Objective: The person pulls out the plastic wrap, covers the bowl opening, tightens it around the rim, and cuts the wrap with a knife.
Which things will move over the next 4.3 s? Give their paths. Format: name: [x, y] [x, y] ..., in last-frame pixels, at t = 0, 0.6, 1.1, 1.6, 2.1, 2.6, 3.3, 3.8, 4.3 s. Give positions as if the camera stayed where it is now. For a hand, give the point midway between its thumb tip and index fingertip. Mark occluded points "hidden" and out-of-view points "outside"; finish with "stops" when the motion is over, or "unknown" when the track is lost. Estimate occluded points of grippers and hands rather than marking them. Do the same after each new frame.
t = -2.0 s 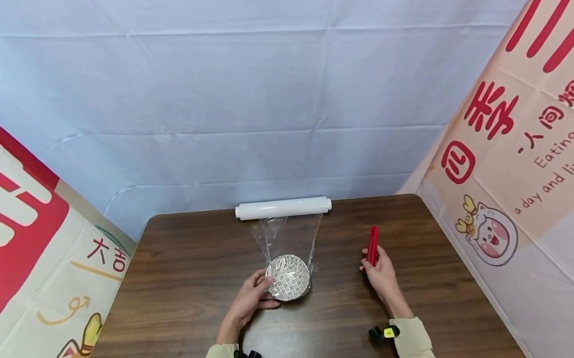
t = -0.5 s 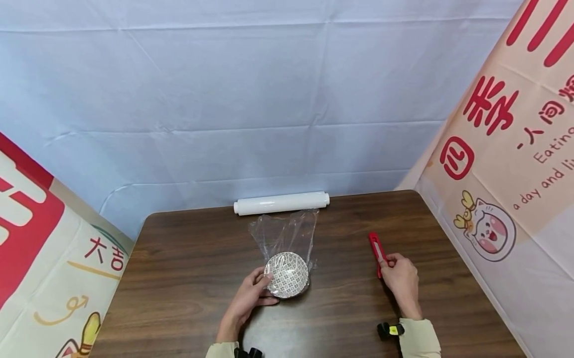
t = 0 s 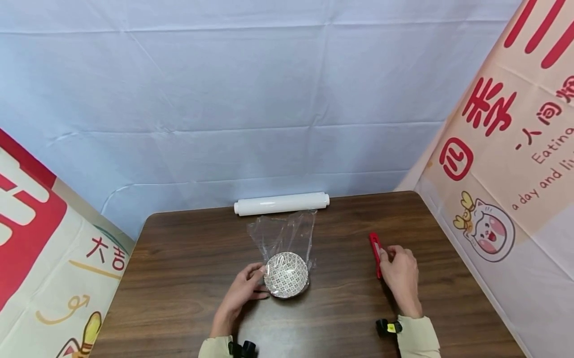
clear plastic wrap sheet: [285, 250] [285, 250] [284, 250] [284, 251] [283, 250] [285, 256] [285, 255] [286, 262] [288, 267]
left hand: [272, 266] [254, 236] [251, 231] [256, 228] [290, 251] [286, 252] [289, 250] [286, 254] [284, 256]
right hand: [390, 250] [335, 223] [322, 218] [318, 229] [294, 251] [297, 252] [297, 252] [299, 255] [303, 261]

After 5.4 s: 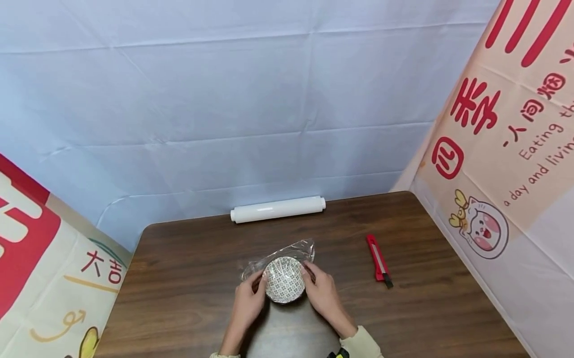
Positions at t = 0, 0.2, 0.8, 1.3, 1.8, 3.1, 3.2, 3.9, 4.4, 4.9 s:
right hand: [310, 263] [309, 268] [308, 264] [305, 259] [306, 259] [299, 279] [300, 279] [303, 278] [309, 271] [308, 273]

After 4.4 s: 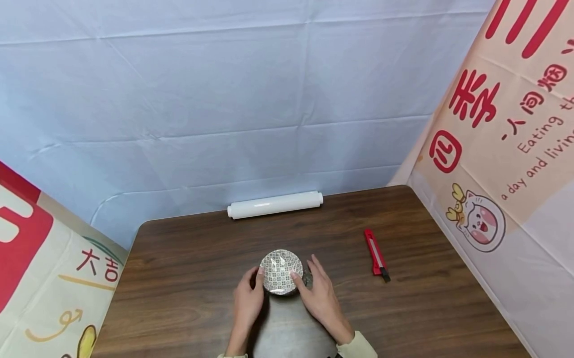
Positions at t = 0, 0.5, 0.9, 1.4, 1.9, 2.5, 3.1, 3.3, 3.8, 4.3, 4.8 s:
left hand: [267, 268] [271, 272] [271, 268] [271, 269] [269, 266] [271, 262] [274, 271] [272, 263] [275, 259] [275, 265] [277, 259]
right hand: [307, 267] [306, 269] [303, 268] [304, 265] [307, 264] [306, 264] [305, 258] [311, 256] [309, 260] [309, 254] [310, 259]

